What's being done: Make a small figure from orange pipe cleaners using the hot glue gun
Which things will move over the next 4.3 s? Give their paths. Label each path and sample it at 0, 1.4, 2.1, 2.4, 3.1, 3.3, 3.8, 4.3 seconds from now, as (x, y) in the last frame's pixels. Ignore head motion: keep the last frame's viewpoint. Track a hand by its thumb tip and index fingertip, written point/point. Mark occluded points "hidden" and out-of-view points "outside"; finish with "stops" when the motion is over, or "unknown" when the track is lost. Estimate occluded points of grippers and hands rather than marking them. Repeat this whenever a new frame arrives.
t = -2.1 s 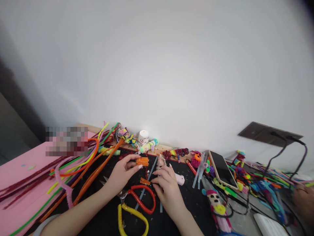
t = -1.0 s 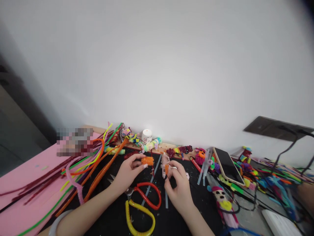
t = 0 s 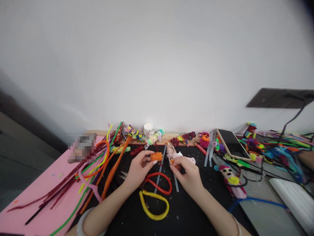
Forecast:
orange pipe cleaner bundle: (156, 157) (158, 153) (160, 154) (160, 154) (163, 158) (163, 159) (162, 159) (159, 158)
short orange pipe cleaner piece: (172, 162) (165, 166) (162, 171) (163, 171) (162, 175) (162, 177) (162, 175) (165, 166)
left hand: (156, 161)/(154, 154) (160, 168)/(160, 157) (162, 169)/(162, 160) (161, 168)/(162, 160) (162, 173)/(163, 161) (162, 175)/(163, 162) (161, 172)/(161, 161) (155, 164)/(159, 165)
right hand: (174, 164)/(174, 169) (169, 167)/(167, 169) (166, 172)/(162, 175) (167, 172)/(161, 176) (165, 175)/(165, 183) (165, 176)/(168, 185) (168, 175)/(165, 184) (169, 167)/(171, 172)

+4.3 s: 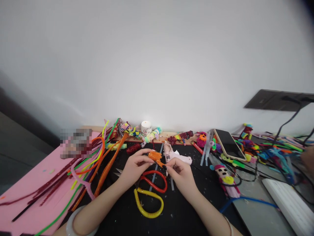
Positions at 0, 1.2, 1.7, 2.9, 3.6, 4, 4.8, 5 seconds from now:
orange pipe cleaner bundle: (155, 156) (160, 161) (158, 161) (161, 163) stops
left hand: (151, 162)/(154, 163) (156, 167)/(158, 164) (157, 165)/(155, 159) (158, 167)/(155, 163) (158, 165)/(154, 162) (159, 166)/(155, 163) (159, 171)/(159, 160) (158, 174)/(161, 159)
right hand: (165, 165)/(166, 170) (166, 165)/(168, 172) (166, 166)/(163, 167) (164, 167)/(162, 159) (165, 167)/(161, 165) (165, 166)/(161, 170) (164, 168)/(162, 162) (164, 169)/(162, 165)

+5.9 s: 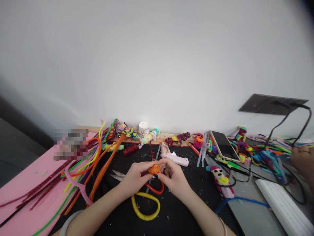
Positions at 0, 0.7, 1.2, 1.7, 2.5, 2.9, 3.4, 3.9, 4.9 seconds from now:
orange pipe cleaner bundle: (155, 169) (137, 150) (130, 149) (130, 145) (136, 159) (133, 158) (136, 157) (135, 156) (135, 160)
red and yellow handled scissors: (141, 189) (139, 191) (141, 190) (169, 172) (160, 168) (159, 169) (160, 167) (160, 167) (158, 174)
left hand: (152, 175)/(161, 163) (144, 153)/(142, 148) (140, 150)/(135, 149) (137, 146)/(136, 144) (147, 158)/(147, 155) (145, 157)/(141, 166) (147, 158)/(145, 160) (147, 156)/(141, 160) (145, 163)/(140, 166)
right hand: (158, 174)/(156, 166) (148, 193)/(144, 178) (157, 199)/(150, 191) (181, 179)/(182, 178) (160, 173)/(162, 166) (159, 175)/(161, 168) (161, 172)/(163, 167) (161, 172)/(164, 169) (156, 179)/(164, 178)

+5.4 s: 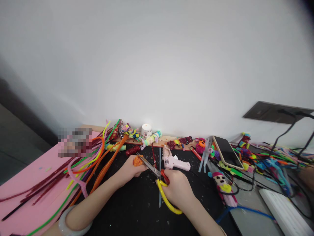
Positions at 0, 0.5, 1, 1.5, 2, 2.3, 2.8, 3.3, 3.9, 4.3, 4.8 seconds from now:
orange pipe cleaner bundle: (138, 161) (136, 162) (137, 166) (139, 162) (139, 157) (140, 159) (142, 162) (142, 161) (144, 157) stops
red and yellow handled scissors: (160, 177) (159, 176) (161, 179) (165, 172) (163, 172) stops
left hand: (150, 166)/(140, 168) (149, 169)/(143, 168) (147, 178)/(140, 171) (150, 168)/(139, 170) (148, 160)/(146, 163) (149, 164)/(146, 166) (148, 165)/(145, 169) (149, 164)/(144, 168) (147, 161)/(147, 164) (147, 161)/(150, 162) (147, 160)/(147, 163)
right hand: (162, 180)/(166, 184) (157, 185)/(163, 178) (159, 184)/(165, 182) (162, 177)/(169, 178) (161, 178)/(166, 173) (160, 179)/(165, 171) (165, 179)/(167, 177) (165, 177)/(171, 180) (163, 177)/(167, 171) (162, 176)/(166, 172) (164, 178)/(168, 180)

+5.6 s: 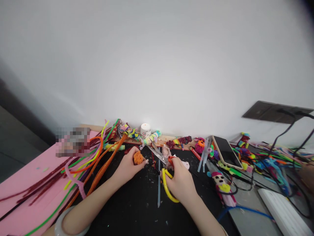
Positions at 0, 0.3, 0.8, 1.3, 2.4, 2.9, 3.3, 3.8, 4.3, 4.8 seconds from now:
orange pipe cleaner bundle: (139, 158) (138, 161) (140, 161) (141, 166) (141, 164) (137, 165) (137, 156) (136, 157) (135, 153) (135, 154)
left hand: (147, 160)/(142, 157) (146, 161)/(146, 161) (149, 165)/(140, 165) (147, 165)/(147, 168) (149, 167)/(145, 165) (147, 160)/(143, 170) (146, 158)/(139, 161) (146, 158)/(139, 161) (145, 154)/(140, 156) (134, 145)/(137, 157)

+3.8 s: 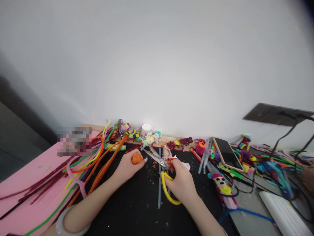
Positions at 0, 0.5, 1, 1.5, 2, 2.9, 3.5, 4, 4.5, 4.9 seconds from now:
left hand: (147, 159)/(140, 162) (146, 155)/(141, 156) (136, 145)/(138, 157) (149, 160)/(142, 159) (148, 162)/(141, 160) (150, 161)/(148, 159) (145, 156)/(144, 156) (148, 161)/(146, 162) (148, 160)/(146, 164) (144, 159)/(138, 166)

